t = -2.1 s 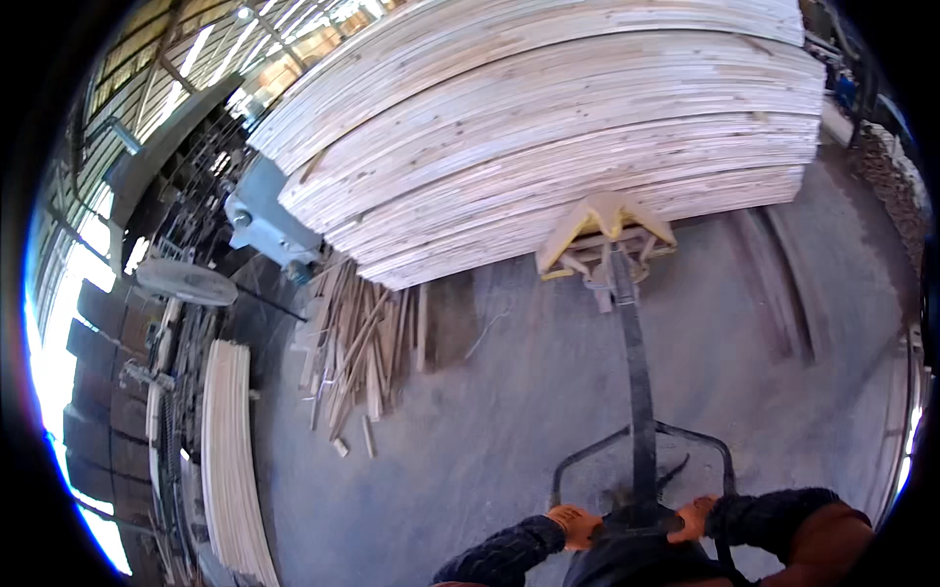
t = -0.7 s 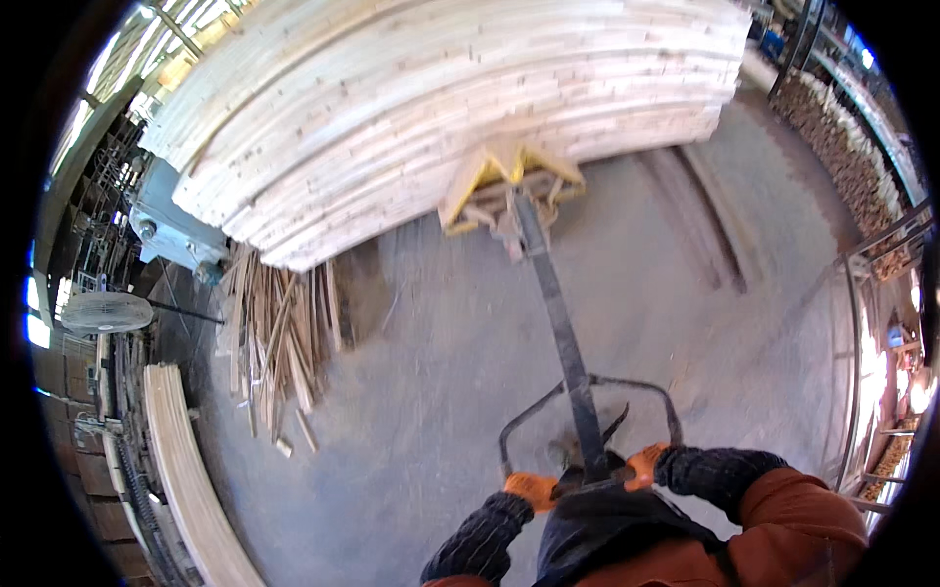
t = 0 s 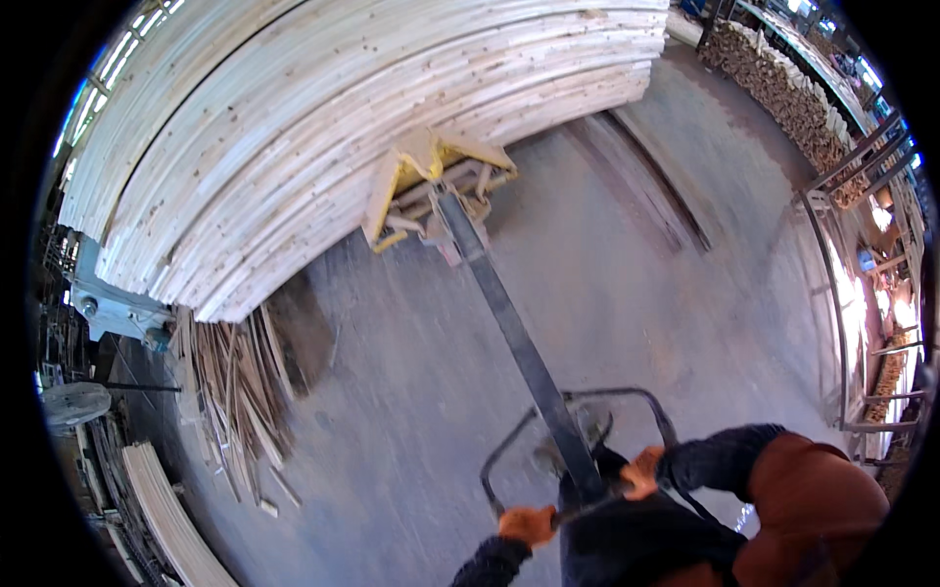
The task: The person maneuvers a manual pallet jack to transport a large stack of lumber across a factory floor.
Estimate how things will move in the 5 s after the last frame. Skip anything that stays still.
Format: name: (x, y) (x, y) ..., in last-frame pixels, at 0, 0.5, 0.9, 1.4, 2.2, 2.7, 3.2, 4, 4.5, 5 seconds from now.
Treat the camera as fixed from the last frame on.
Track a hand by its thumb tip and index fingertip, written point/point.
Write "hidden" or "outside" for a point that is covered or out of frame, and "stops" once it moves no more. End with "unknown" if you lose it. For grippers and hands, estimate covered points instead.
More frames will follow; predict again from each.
left hand: (557, 524)/(552, 515) (541, 539)/(533, 514) (555, 531)/(546, 520) (557, 519)/(551, 504) (555, 519)/(549, 508) (552, 531)/(548, 514) (558, 517)/(551, 507) stops
right hand: (626, 497)/(627, 480) (635, 498)/(635, 473) (636, 501)/(637, 476) (648, 484)/(654, 455) (628, 496)/(635, 469) (630, 495)/(633, 470) (633, 488)/(638, 462) (629, 494)/(635, 472) (633, 492)/(635, 469) (621, 494)/(622, 475)

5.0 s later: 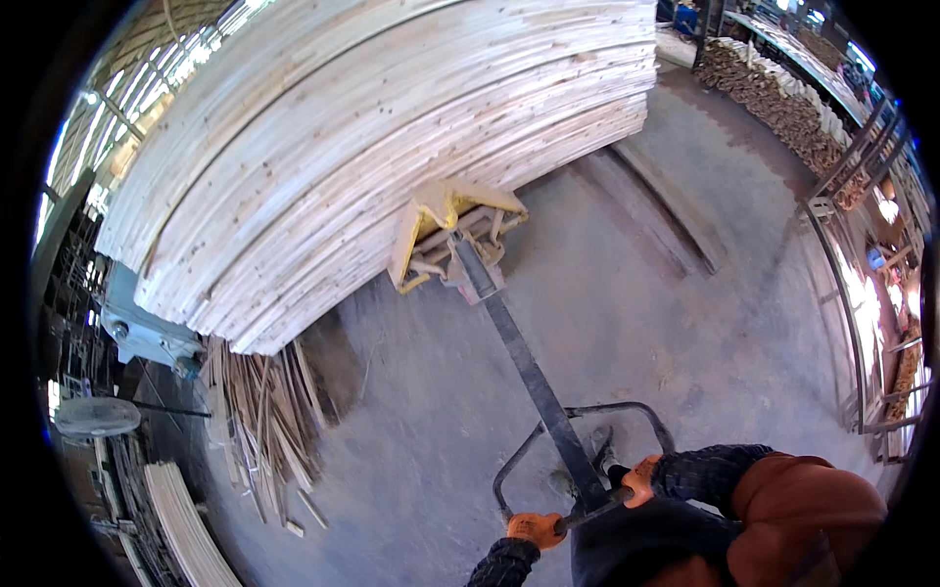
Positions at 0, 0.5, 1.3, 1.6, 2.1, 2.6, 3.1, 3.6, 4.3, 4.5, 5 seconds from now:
left hand: (565, 530)/(560, 520) (560, 537)/(560, 519) (561, 532)/(562, 508) (561, 532)/(563, 517) (569, 520)/(566, 500) (569, 528)/(565, 519) (566, 528)/(562, 510) (563, 529)/(559, 518) (564, 528)/(559, 514) (547, 531)/(539, 507) (563, 521)/(556, 511)
right hand: (625, 504)/(627, 487) (627, 508)/(629, 488) (640, 502)/(647, 481) (633, 510)/(639, 490) (648, 488)/(654, 457) (633, 507)/(639, 483) (637, 496)/(642, 470) (626, 506)/(630, 484) (629, 505)/(635, 481) (634, 494)/(646, 461) (632, 497)/(641, 472)

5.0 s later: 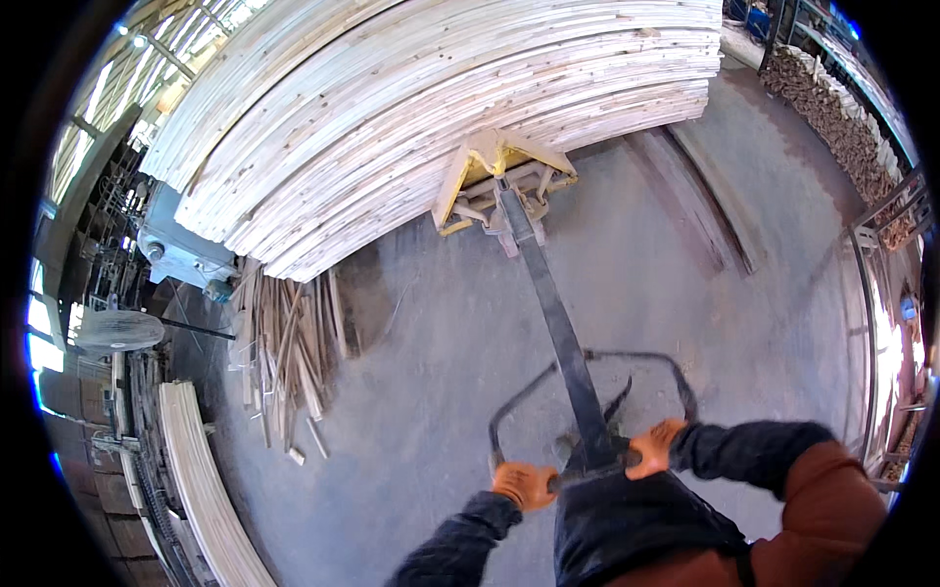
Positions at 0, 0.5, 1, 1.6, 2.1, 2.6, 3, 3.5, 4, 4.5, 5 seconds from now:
yellow manual pallet jack: (513, 208) (506, 208) (503, 207) (486, 207) (496, 210) (506, 210) (496, 205) (505, 212) (505, 210) (497, 209) (502, 216)
right hand: (628, 473)/(641, 450) (614, 493)/(625, 470) (619, 490)/(636, 465) (631, 475)/(653, 454) (626, 482)/(641, 458) (619, 493)/(638, 472) (632, 479)/(648, 451) (615, 487)/(629, 469) (616, 492)/(628, 470) (620, 480)/(633, 458) (624, 482)/(637, 465)

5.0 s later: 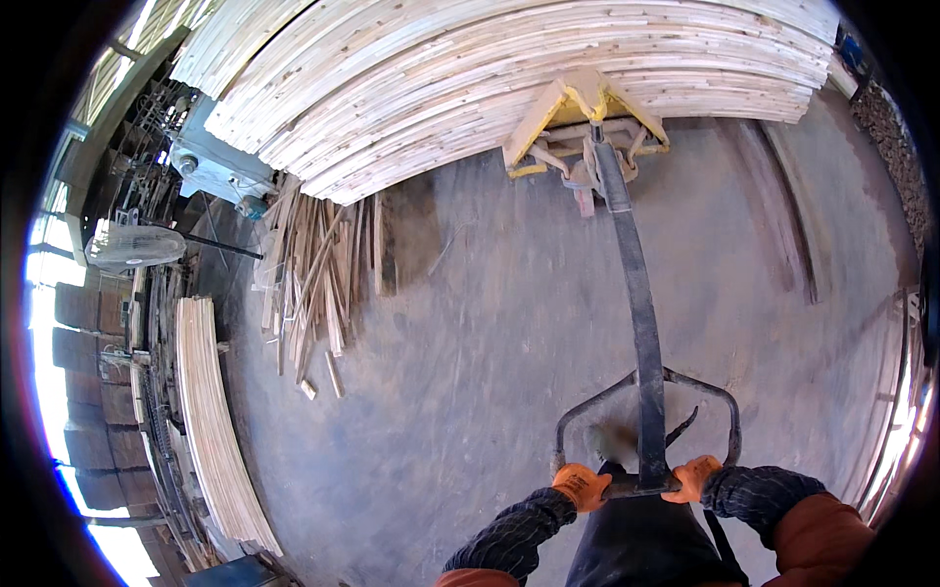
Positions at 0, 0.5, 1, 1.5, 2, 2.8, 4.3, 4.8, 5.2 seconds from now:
yellow manual pallet jack: (607, 164) (623, 158) (663, 250) (691, 317) (685, 311) (643, 372) (583, 579) outside outside
large stack of pale lumber: (514, 59) (514, 59) (514, 59) (744, 54) (665, 22) (519, 49) outside outside outside
left hand: (603, 497)/(605, 481) (603, 483)/(605, 457) (594, 458)/(588, 437) (589, 453)/(582, 433) (595, 457)/(591, 438) (594, 485)/(592, 460) outside/(583, 584) outside outside
right hand: (663, 497)/(678, 480) (679, 470)/(690, 453) (692, 460)/(698, 438) (698, 457)/(702, 435) (714, 466)/(719, 455) (709, 479)/(719, 461) outside outside outside

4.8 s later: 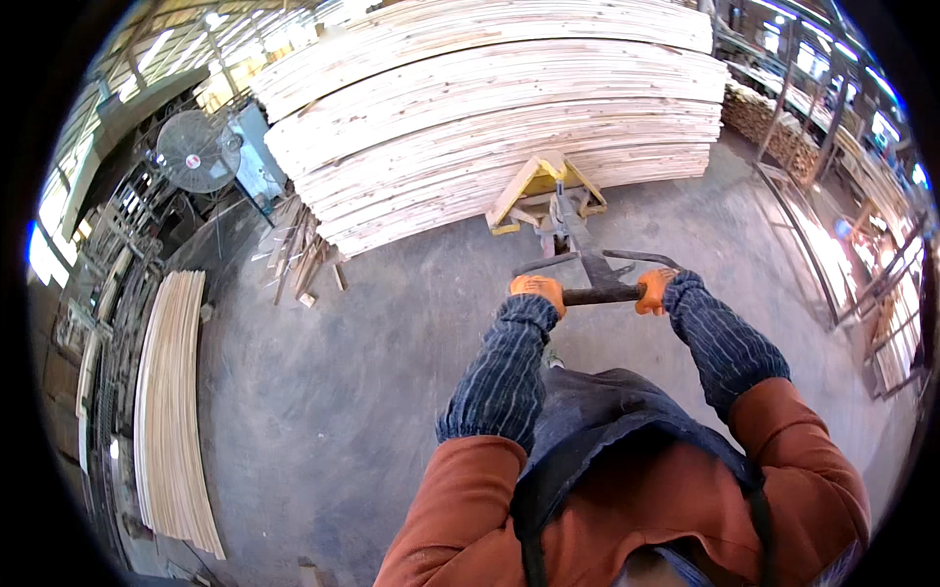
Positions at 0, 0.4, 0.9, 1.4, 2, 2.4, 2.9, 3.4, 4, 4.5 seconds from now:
yellow manual pallet jack: (561, 213) (561, 249) (601, 293) (616, 296) (626, 297) (617, 290) (607, 327) (618, 373) (672, 449) (757, 532)
large stack of pale lumber: (499, 110) (491, 120) (525, 145) (555, 127) (577, 126) (577, 121) (550, 136) (564, 162) (616, 210) (725, 238)
left hand: (557, 316)/(553, 305) (545, 367)/(541, 358) (522, 411)/(519, 407) (512, 409)/(508, 399) (544, 422)/(536, 415) (545, 421)/(539, 401) (580, 458)/(575, 438) (599, 488)/(593, 468) (634, 523)/(635, 513) outside/(696, 584)
right hand: (643, 318)/(650, 314) (637, 375)/(642, 370) (622, 421)/(623, 406) (626, 426)/(624, 408) (646, 427)/(648, 409) (645, 424)/(649, 402) (684, 454)/(688, 441) (699, 477)/(707, 459) (741, 499)/(745, 474) (789, 551)/(792, 523)

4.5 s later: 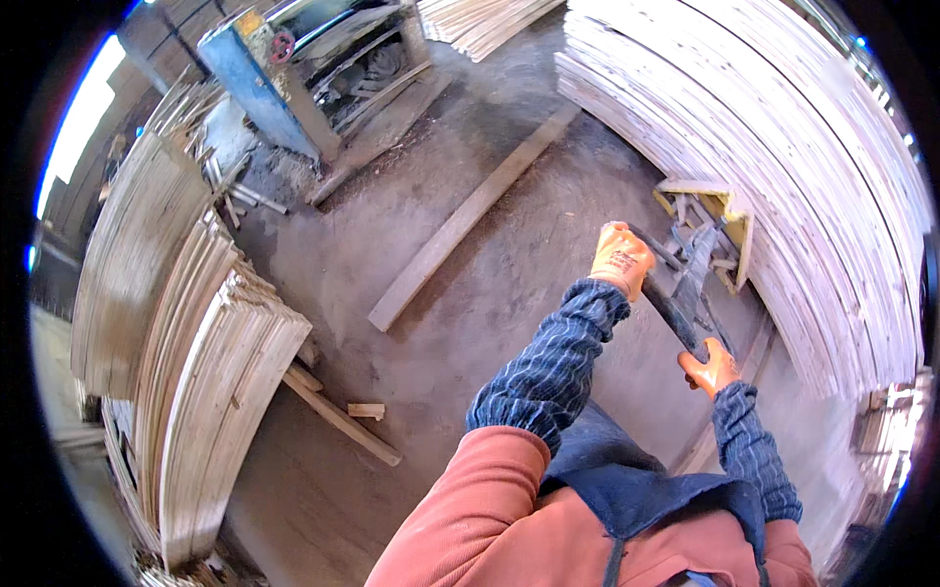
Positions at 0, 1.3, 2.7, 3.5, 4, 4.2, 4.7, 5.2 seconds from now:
yellow manual pallet jack: (701, 247) (811, 489) hidden hidden hidden hidden hidden hidden
large stack of pale lumber: (771, 169) (898, 324) hidden hidden hidden hidden hidden hidden
left hand: (632, 270)/(639, 267) outside/(642, 579) outside unknown
right hand: (687, 351)/(698, 350) outside/(724, 581) unknown

